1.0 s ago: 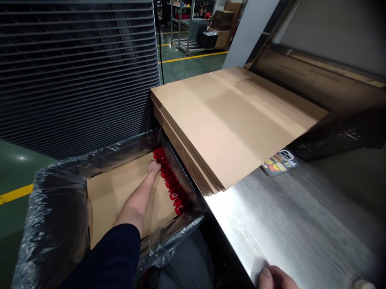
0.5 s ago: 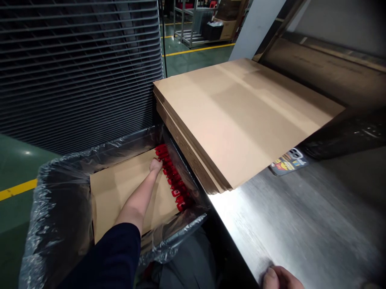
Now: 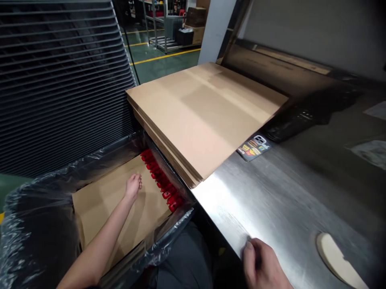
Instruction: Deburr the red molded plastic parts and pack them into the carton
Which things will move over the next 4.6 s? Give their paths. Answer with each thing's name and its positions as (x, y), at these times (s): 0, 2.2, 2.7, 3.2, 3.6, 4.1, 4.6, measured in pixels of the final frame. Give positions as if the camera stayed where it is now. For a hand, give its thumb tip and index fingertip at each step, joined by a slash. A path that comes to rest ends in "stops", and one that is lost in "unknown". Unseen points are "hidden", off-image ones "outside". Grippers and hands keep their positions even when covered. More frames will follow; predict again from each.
red molded plastic part: hidden hidden (302, 278) (281, 262) (333, 284) outside outside
red plastic sprue: hidden hidden outside (309, 287) outside outside outside

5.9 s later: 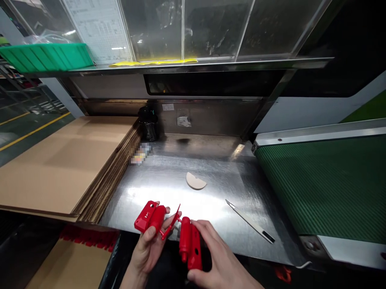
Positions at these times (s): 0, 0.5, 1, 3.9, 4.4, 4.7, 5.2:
red molded plastic part: (150, 218) (139, 219) (152, 213) hidden outside outside outside
red molded plastic part: (190, 243) (205, 270) (202, 204) (203, 210) stops
red plastic sprue: (172, 223) (155, 234) (172, 215) hidden hidden hidden hidden
white deburring knife: (250, 222) (250, 222) (250, 222) (240, 211) (246, 217) (231, 287) outside
left hand: (152, 225)/(160, 209) (131, 231)/(152, 208) (153, 212)/(163, 203) unknown
right hand: (196, 272)/(188, 224) (225, 287)/(194, 259) (189, 226)/(188, 205) (237, 211)/(238, 212) (244, 218)/(247, 219) (224, 279)/(221, 285) outside

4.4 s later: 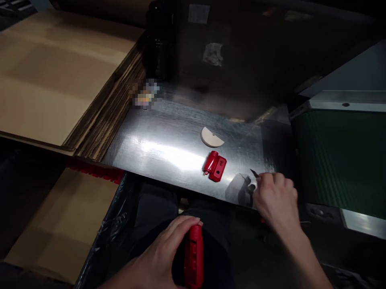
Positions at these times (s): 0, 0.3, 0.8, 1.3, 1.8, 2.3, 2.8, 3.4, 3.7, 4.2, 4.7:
red molded plastic part: (194, 256) (193, 262) (196, 270) (195, 269) (195, 269) (195, 273) (197, 273) (191, 237) (183, 178) (179, 164) (179, 165)
white deburring knife: (258, 178) (239, 230) (207, 245) (206, 247) hidden hidden hidden hidden (255, 177) (253, 184) (253, 184)
beige half-round pad: (212, 138) (212, 138) (212, 138) (212, 138) (212, 138) (212, 138) (212, 138) (212, 138) (212, 138) (207, 132) (200, 173)
left hand: outside/(197, 221) outside/(200, 227) outside/(204, 232) outside/(203, 232) outside/(202, 232) outside/(204, 236) outside/(205, 237) (199, 288)/(187, 203) (182, 190)/(176, 164) (176, 164)/(173, 157) (187, 172)/(173, 158)
right hand: (260, 180)/(258, 180) (238, 228)/(230, 228) (207, 244)/(212, 265) (207, 248)/(210, 265) (205, 247)/(208, 265) (205, 252)/(209, 272) (207, 252)/(219, 275) (253, 190)/(246, 186) (249, 177)/(250, 169) (207, 136)/(211, 131) (200, 178)/(201, 184)

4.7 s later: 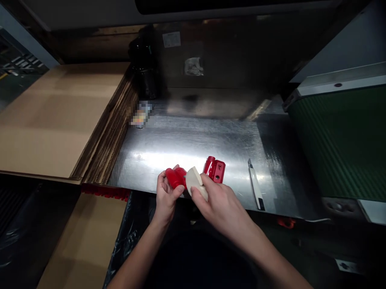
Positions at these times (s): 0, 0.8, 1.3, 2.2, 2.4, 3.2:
red molded plastic part: (176, 177) (179, 179) (179, 178) (179, 180) (179, 178) (165, 199)
beige half-round pad: (195, 182) (200, 177) (200, 178) (201, 180) (201, 177) (193, 153)
left hand: (183, 183)/(170, 171) (188, 187)/(171, 172) (190, 188)/(172, 173) (188, 188)/(171, 173) (187, 188)/(171, 172) (150, 201)/(165, 182)
right hand: (195, 188)/(197, 194) (200, 187)/(199, 187) (199, 186)/(198, 184) (200, 187)/(199, 187) (199, 187)/(198, 187) (190, 201)/(193, 204)

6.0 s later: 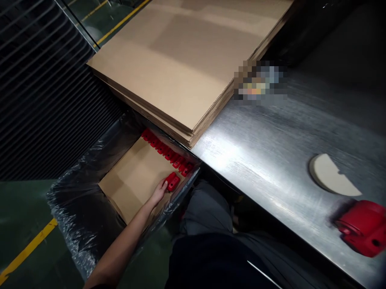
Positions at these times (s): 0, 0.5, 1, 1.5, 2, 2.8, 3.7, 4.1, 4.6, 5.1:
red molded plastic part: (363, 228) (363, 228) (363, 228) (375, 231) outside outside outside outside outside outside
left hand: (169, 179)/(170, 177) (168, 176)/(166, 178) (347, 241)/(374, 226) (378, 250)/outside outside outside/(306, 253) outside outside outside outside

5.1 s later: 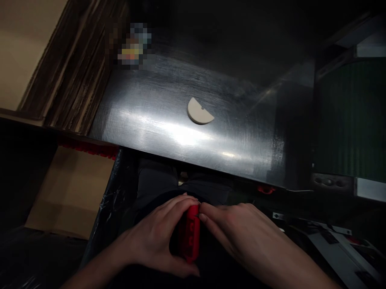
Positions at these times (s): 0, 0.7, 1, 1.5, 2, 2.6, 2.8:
red molded plastic part: (190, 233) (190, 233) (191, 233) (177, 188) (168, 146) (173, 146) (174, 146)
white deburring knife: hidden hidden (209, 199) (239, 141) (257, 148) stops
beige half-round pad: (200, 112) (200, 112) (200, 112) (200, 112) (204, 125) (196, 151) (198, 150)
left hand: (196, 286)/(197, 202) (194, 281)/(198, 202) (198, 278)/(201, 201) (177, 225)/(171, 162) (167, 152)/(159, 136) (184, 155)/(160, 136) (184, 155)/(160, 137)
right hand: (199, 216)/(205, 232) (198, 216)/(206, 234) (209, 199)/(220, 220) (233, 140)/(234, 132) (199, 129)/(200, 134) (195, 157)/(194, 153) (195, 159)/(194, 154)

